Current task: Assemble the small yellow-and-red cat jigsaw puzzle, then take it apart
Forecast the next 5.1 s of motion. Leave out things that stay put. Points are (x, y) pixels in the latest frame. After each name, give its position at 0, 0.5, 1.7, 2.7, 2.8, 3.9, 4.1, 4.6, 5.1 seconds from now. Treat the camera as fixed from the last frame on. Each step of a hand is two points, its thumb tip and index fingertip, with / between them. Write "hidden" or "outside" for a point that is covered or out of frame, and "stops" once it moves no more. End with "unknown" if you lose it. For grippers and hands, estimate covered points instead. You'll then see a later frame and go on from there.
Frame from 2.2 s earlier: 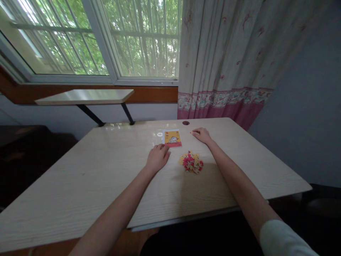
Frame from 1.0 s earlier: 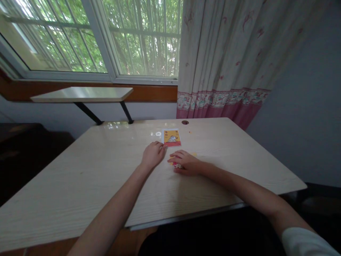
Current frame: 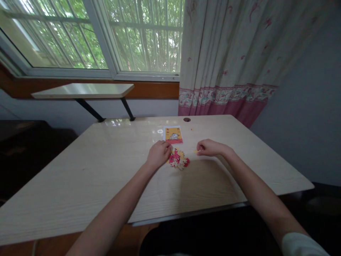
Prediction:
yellow puzzle piece: (196, 151) (195, 150) (179, 147) (193, 134) (193, 133) (200, 149) stops
left hand: (170, 147)/(170, 149) (172, 148)/(173, 149) (177, 151)/(178, 146) (171, 148)/(174, 145) (170, 148)/(174, 146) (173, 148)/(175, 148) (174, 149)/(176, 149) (183, 155)/(183, 154) (183, 155)/(183, 154)
right hand: (199, 154)/(199, 152) (196, 155)/(195, 152) (182, 152)/(180, 146) (194, 137)/(193, 132) (195, 137)/(193, 131) (202, 151)/(201, 149) stops

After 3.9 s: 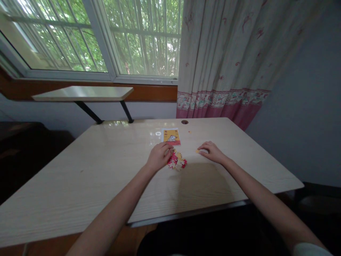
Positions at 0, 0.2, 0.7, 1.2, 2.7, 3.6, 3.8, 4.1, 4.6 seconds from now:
yellow puzzle piece: hidden hidden hidden (180, 155) (179, 148) (198, 134) (196, 135) (200, 144) (202, 150)
left hand: (171, 150)/(173, 150) (172, 150)/(174, 151) (181, 157)/(181, 155) (181, 157)/(181, 156) (178, 149)/(176, 148) (168, 150)/(169, 150) stops
right hand: (199, 152)/(198, 150) (198, 152)/(197, 149) (198, 151)/(196, 149) (197, 151)/(196, 149) (182, 151)/(180, 145) (200, 136)/(198, 132) (198, 137)/(196, 133) (202, 145)/(201, 142) (203, 151)/(202, 149)

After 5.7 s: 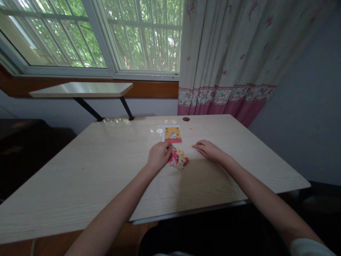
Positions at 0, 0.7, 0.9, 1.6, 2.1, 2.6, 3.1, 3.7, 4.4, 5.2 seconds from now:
red puzzle piece: hidden hidden hidden hidden hidden (181, 148) (181, 149) (200, 131) (182, 147) (187, 141)
left hand: (169, 149)/(171, 148) (169, 149)/(171, 148) (169, 149)/(171, 148) (182, 164)/(182, 160) (180, 148)/(176, 148) (181, 150)/(178, 146) (180, 150)/(178, 145) (168, 148)/(173, 145) (181, 147)/(180, 149) (177, 145)/(176, 148)
right hand: (198, 150)/(192, 147) (200, 145)/(197, 144) (200, 145)/(198, 145) (188, 162)/(187, 160) (186, 154)/(184, 151) (184, 150)/(182, 149) (183, 152)/(182, 148) (201, 133)/(201, 131) (184, 150)/(184, 147) (189, 144)/(188, 139)

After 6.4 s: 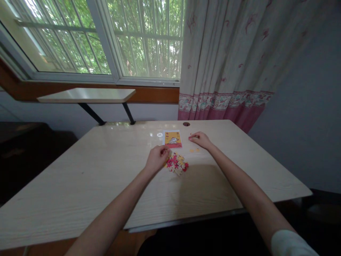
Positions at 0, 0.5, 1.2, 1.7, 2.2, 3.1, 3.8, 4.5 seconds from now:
left hand: (168, 150)/(169, 152) (168, 151)/(169, 152) (168, 150)/(169, 152) (169, 151)/(169, 152) (170, 152)/(170, 154) (177, 156)/(177, 157) stops
right hand: (190, 139)/(190, 138) (189, 140)/(189, 138) (193, 135)/(191, 135) (190, 135)/(188, 135) (184, 154)/(182, 152) (181, 157)/(182, 153) (180, 156)/(178, 153) (179, 156)/(182, 154)

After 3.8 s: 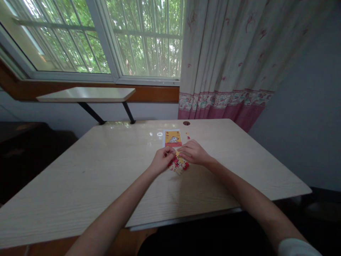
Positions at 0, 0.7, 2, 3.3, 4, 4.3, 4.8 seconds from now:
yellow puzzle piece with red spots: (177, 152) (178, 152) (191, 136) stops
right hand: (180, 155)/(178, 152) (180, 156)/(182, 153) (193, 138)/(192, 133) (192, 134)/(192, 132) (187, 149)/(187, 147) (184, 168)/(183, 166) (183, 156)/(183, 157)

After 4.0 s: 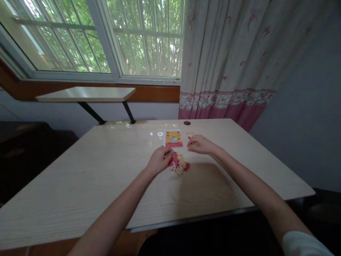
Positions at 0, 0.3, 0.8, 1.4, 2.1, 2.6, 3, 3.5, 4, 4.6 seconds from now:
red and white puzzle piece: hidden hidden (181, 156) (181, 156) (182, 152) (181, 152) (181, 152) (199, 134) (199, 136) (191, 144)
left hand: (173, 153)/(173, 155) (174, 154)/(174, 157) (178, 155)/(178, 156) (180, 156)/(177, 157) (176, 154)/(177, 154) (178, 156)/(178, 152) (178, 155)/(178, 153) (173, 153)/(174, 150) stops
right hand: (188, 149)/(188, 147) (185, 169)/(184, 167) (184, 157)/(184, 158) (183, 157)/(184, 156) (182, 156)/(180, 149) (181, 157)/(180, 148) (184, 155)/(182, 151) (201, 138)/(200, 135) (201, 139)/(201, 136) (193, 146)/(192, 143)

